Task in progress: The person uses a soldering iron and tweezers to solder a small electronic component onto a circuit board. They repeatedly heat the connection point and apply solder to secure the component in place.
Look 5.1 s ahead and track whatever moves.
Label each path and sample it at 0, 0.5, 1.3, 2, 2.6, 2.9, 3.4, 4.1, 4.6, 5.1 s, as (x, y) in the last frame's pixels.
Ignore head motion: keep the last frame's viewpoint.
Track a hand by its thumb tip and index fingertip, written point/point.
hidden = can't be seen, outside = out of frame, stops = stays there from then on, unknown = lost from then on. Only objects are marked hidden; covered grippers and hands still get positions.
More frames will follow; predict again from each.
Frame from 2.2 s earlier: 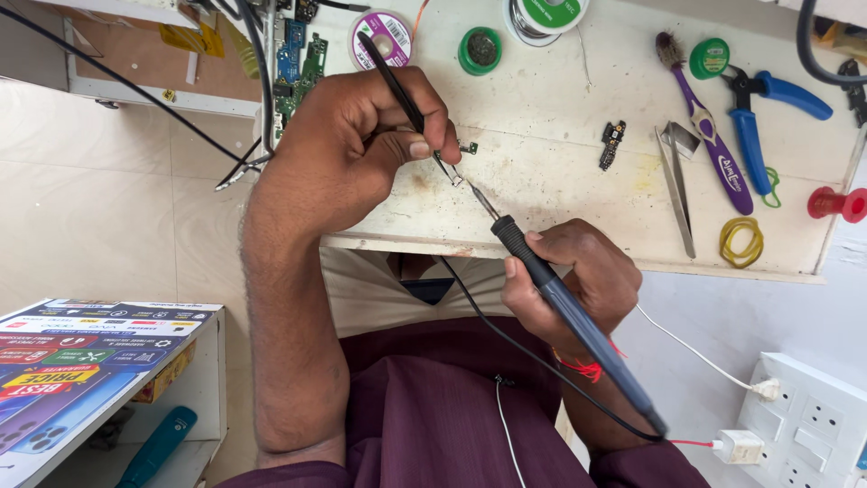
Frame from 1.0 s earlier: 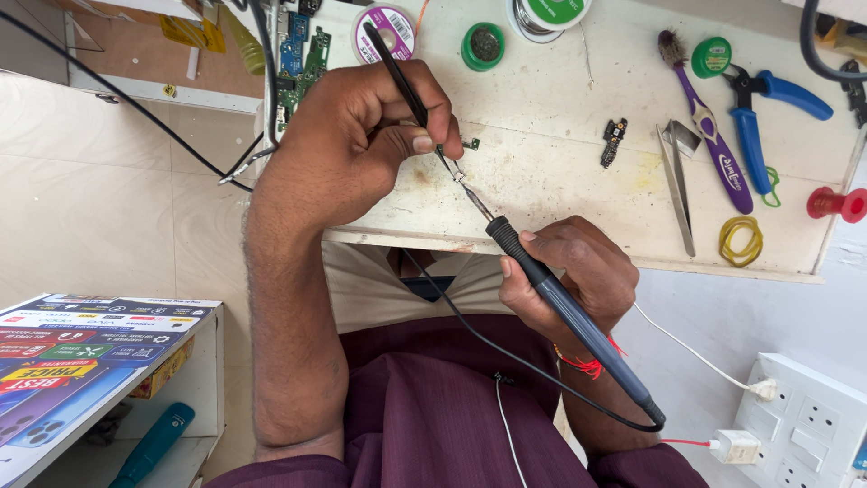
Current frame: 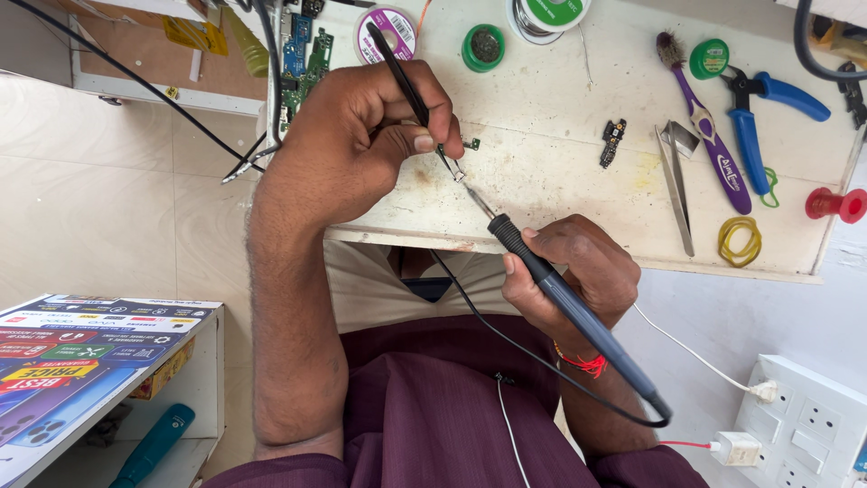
blue-grey soldering iron: (559, 294) (561, 294) (563, 295) (565, 292) (565, 292) (567, 294) (576, 325) (561, 315) (580, 293) (578, 302)
black tweezers: (413, 99) (412, 101) (412, 100) (413, 101) (412, 101) (414, 102) (414, 102) (412, 104) (421, 140) outside
small metal connector: (458, 175) (458, 176) (458, 177) (459, 176) (458, 176) (459, 176) (459, 177) (456, 177) (443, 190) outside
left hand: (424, 135)/(445, 132) (426, 135)/(444, 132) (427, 134)/(444, 134) (429, 135)/(446, 132) (425, 137)/(443, 134) (424, 138)/(444, 136) (427, 137)/(444, 134) (418, 139)/(442, 137) (396, 172)/(428, 183) outside
right hand: (511, 251)/(535, 241) (511, 249)/(537, 242) (511, 248)/(536, 243) (511, 247)/(536, 239) (513, 246)/(538, 238) (513, 247)/(538, 241) (552, 289)/(588, 279) (540, 280)/(561, 274) (542, 244)/(568, 242) (551, 251)/(569, 251)

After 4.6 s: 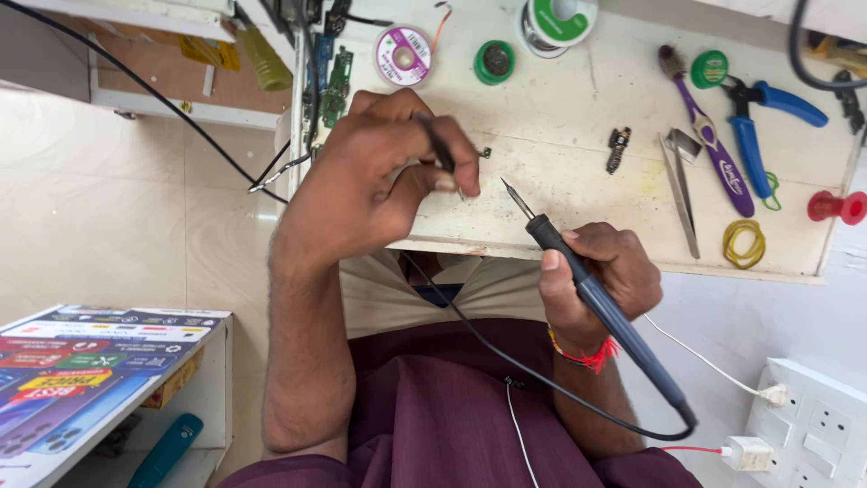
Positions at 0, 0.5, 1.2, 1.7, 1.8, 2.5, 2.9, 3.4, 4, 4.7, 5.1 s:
black tweezers: (440, 149) outside outside outside outside outside (495, 478) (431, 329) (399, 339) (391, 328) (391, 335)
small metal connector: (461, 195) (688, 454) (572, 433) (580, 414) (580, 414) (583, 415) outside (494, 442) (449, 435) (438, 420) (445, 434)
left hand: (416, 179)/(447, 189) outside outside outside outside outside (373, 423)/(351, 366) (372, 302)/(378, 296) (350, 316)/(342, 303) (357, 314)/(339, 297) (353, 320)/(335, 296)

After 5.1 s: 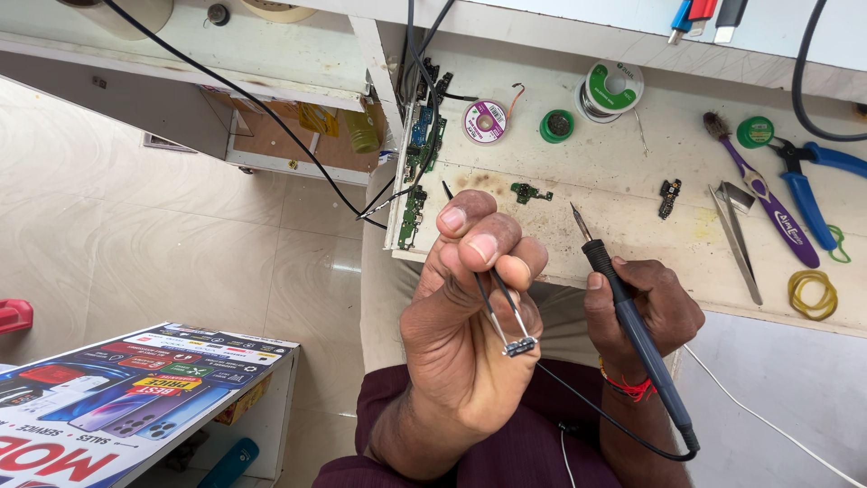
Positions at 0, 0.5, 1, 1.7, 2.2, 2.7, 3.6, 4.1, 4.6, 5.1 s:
black tweezers: (488, 279) (498, 203) (514, 191) (521, 191) stops
left hand: (465, 265)/(454, 252) (529, 227)/(513, 222) (495, 218)/(534, 204) (496, 220)/(531, 210) stops
right hand: (598, 271)/(622, 267) (594, 273)/(622, 266) (602, 286)/(625, 280) (568, 279)/(592, 277) (569, 278)/(594, 276) (569, 279)/(593, 275) stops

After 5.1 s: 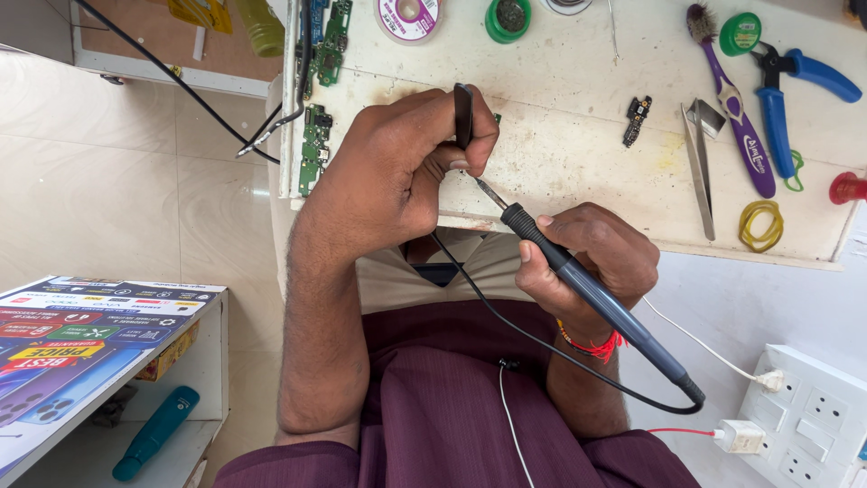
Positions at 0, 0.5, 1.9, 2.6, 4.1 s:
blue-grey soldering iron: (581, 282) (581, 283) (588, 284) (587, 285) outside
left hand: (423, 164)/(469, 156) (424, 161)/(471, 156) (426, 164)/(472, 152) (431, 159)/(475, 158) (439, 159)/(485, 165)

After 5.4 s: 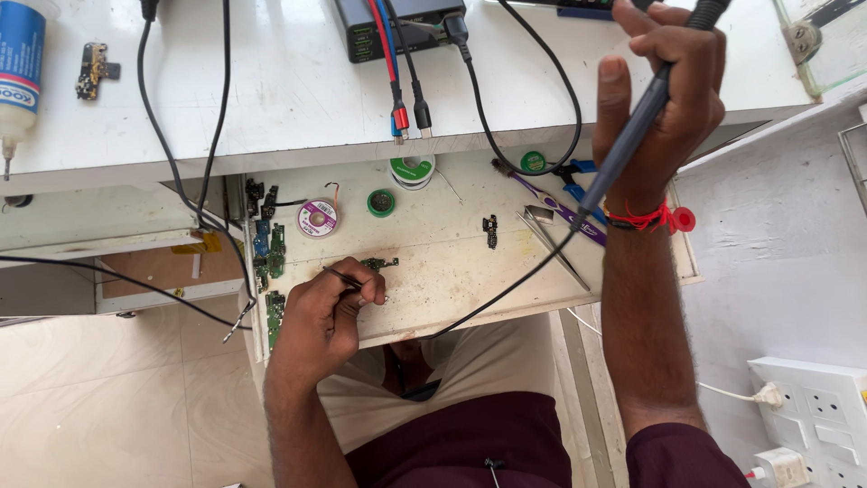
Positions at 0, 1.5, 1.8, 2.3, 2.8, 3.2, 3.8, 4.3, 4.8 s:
blue-grey soldering iron: (661, 84) (469, 353) (465, 351) stops
left hand: (353, 295)/(368, 299) (340, 302)/(356, 294) stops
right hand: (617, 62)/(637, 43) (427, 341)/(434, 318) (425, 337)/(431, 316) (425, 336)/(433, 315) (426, 338)/(431, 316) (428, 337)/(432, 315) (425, 334)/(430, 314) stops

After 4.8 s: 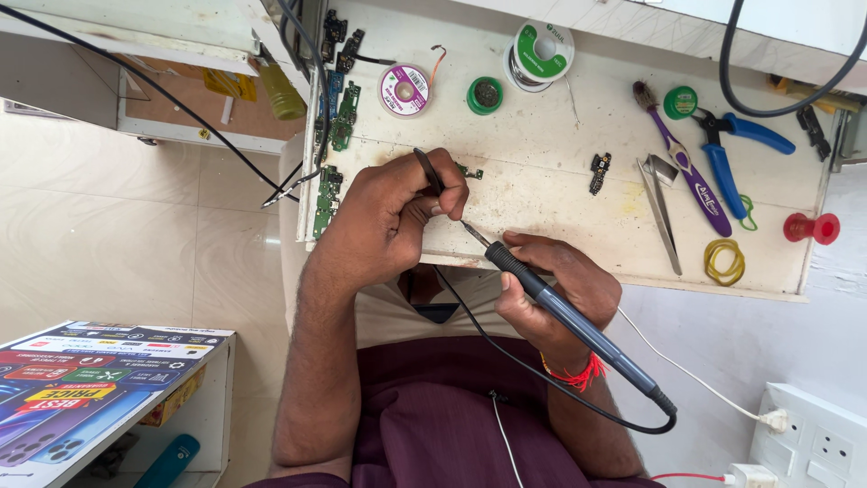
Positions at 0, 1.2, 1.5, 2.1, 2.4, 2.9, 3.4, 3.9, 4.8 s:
blue-grey soldering iron: (551, 302) (554, 300) (552, 301) (552, 297) (550, 298) (551, 299) (552, 300) (550, 298) (541, 349)
right hand: (501, 270)/(519, 249) (502, 262)/(519, 246) (503, 264)/(519, 247) (502, 264)/(519, 246) (501, 263)/(519, 245) (501, 264)/(519, 246) (499, 263)/(519, 247) (503, 265)/(521, 250) (502, 314)/(531, 298)

